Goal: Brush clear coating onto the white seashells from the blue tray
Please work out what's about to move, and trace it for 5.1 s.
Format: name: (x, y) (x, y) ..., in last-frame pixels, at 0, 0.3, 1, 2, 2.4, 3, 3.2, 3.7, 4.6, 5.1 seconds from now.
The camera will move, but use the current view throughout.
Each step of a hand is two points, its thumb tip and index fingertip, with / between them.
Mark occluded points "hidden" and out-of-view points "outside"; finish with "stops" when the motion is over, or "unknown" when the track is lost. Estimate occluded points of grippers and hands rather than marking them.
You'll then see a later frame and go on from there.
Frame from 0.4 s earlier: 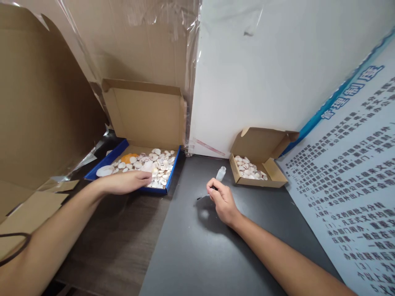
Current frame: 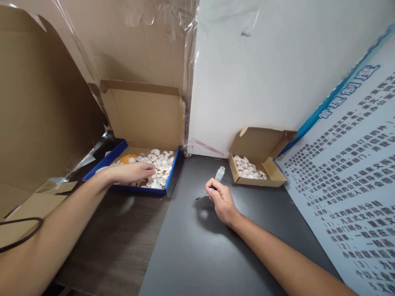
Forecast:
black cap with applicator brush: (212, 190) (212, 190) (212, 190) (237, 153) (228, 160) (227, 168) (230, 170) (228, 167) (225, 158) (225, 157)
left hand: (158, 173)/(149, 178) (166, 166)/(158, 170) (162, 165)/(164, 165) (214, 172)/(215, 167) (223, 177)/(218, 177) (226, 179)/(220, 178) (227, 182)/(221, 179) (226, 181)/(220, 180) (223, 173)/(216, 177) (223, 173)/(216, 177)
right hand: (208, 188)/(209, 195) (208, 188)/(210, 195) (208, 187)/(209, 195) (235, 141)/(244, 153) (226, 146)/(234, 158) (220, 152)/(231, 161) (220, 153)/(230, 163) (219, 151)/(229, 162) (221, 147)/(225, 159) (221, 151)/(219, 153)

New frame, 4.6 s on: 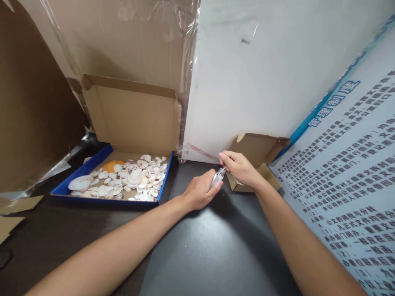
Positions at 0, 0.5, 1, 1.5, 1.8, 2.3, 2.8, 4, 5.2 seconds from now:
small clear coating bottle: (218, 177) (218, 177) (220, 178) (220, 181) (219, 181) (218, 179) (218, 178) (204, 171) (204, 171)
black cap with applicator brush: (224, 165) (223, 164) (226, 167) (226, 169) (225, 168) (224, 167) (229, 165) (236, 159) (214, 201)
small white seashell: hidden hidden hidden hidden hidden hidden hidden (192, 204) (190, 196)
left hand: (222, 181)/(214, 185) (223, 182)/(215, 185) (224, 185)/(215, 185) (224, 186)/(215, 188) (224, 186)/(214, 188) (222, 186)/(215, 185) (222, 185)/(216, 184) (193, 210)/(197, 200) (197, 199)/(193, 199)
right hand: (220, 154)/(224, 166) (220, 157)/(217, 160) (222, 159)/(218, 160) (222, 161)/(218, 164) (220, 162)/(217, 164) (219, 161)/(217, 163) (224, 157)/(220, 158) (227, 155)/(224, 159) (208, 200)/(207, 202)

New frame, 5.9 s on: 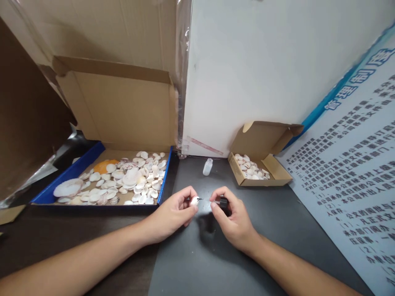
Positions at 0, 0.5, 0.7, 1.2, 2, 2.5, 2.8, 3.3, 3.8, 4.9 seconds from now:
black cap with applicator brush: (221, 203) (221, 210) (222, 205) (223, 205) (224, 212) (224, 205) (225, 207) (222, 212) (222, 217) (223, 216)
small white seashell: (194, 201) (196, 202) (196, 203) (197, 205) (198, 205) (196, 204) (196, 206) (197, 207) stops
left hand: (204, 207)/(194, 206) (206, 208)/(195, 208) (206, 208)/(196, 209) (206, 211)/(197, 212) (208, 211)/(198, 211) (206, 210)/(197, 211) (206, 211)/(196, 211) (208, 214)/(197, 211) (209, 214)/(197, 213) (209, 215)/(197, 215)
right hand: (211, 203)/(211, 204) (211, 210)/(209, 210) (213, 205)/(211, 207) (215, 204)/(214, 206) (214, 209)/(212, 209) (215, 204)/(213, 205) (215, 206)/(212, 207) (213, 212)/(211, 212) (212, 215)/(211, 215) (214, 215)/(212, 216)

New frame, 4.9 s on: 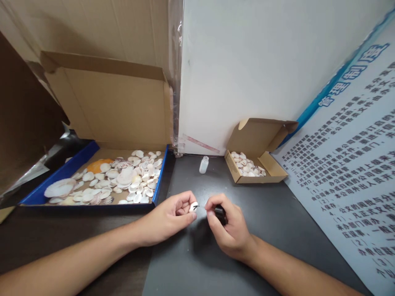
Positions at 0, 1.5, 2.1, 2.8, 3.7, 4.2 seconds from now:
left hand: (204, 213)/(192, 212) (201, 208)/(194, 210) (201, 209)/(193, 210) (201, 207)/(192, 207) (196, 199)/(192, 202) (196, 199)/(193, 202)
right hand: (209, 213)/(207, 213) (213, 205)/(210, 207) (212, 205)/(210, 209) (212, 208)/(211, 210) (209, 214)/(214, 219) (209, 207)/(214, 212)

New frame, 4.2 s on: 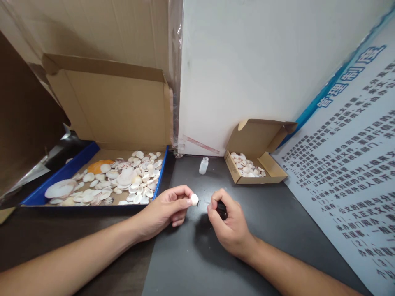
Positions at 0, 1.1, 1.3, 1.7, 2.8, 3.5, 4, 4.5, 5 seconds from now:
right hand: (209, 208)/(214, 213) (210, 207)/(214, 213) (211, 207)/(215, 212) (212, 207)/(216, 210) (209, 209)/(217, 217) (207, 215)/(216, 223) (208, 209)/(217, 217) (208, 213)/(216, 220) (208, 212)/(218, 221)

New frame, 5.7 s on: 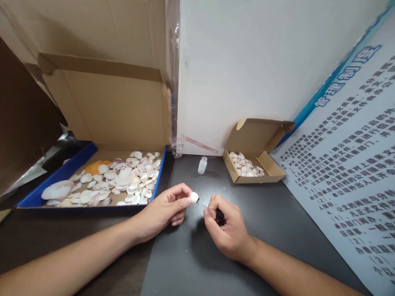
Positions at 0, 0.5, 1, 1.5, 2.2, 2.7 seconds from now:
black cap with applicator brush: (218, 215) (219, 211) (218, 213) (219, 217) (220, 213) (215, 199)
right hand: (208, 215)/(216, 223) (209, 209)/(216, 217) (207, 211)/(216, 220) (206, 215)/(217, 224) (207, 211)/(217, 220) (209, 206)/(209, 204)

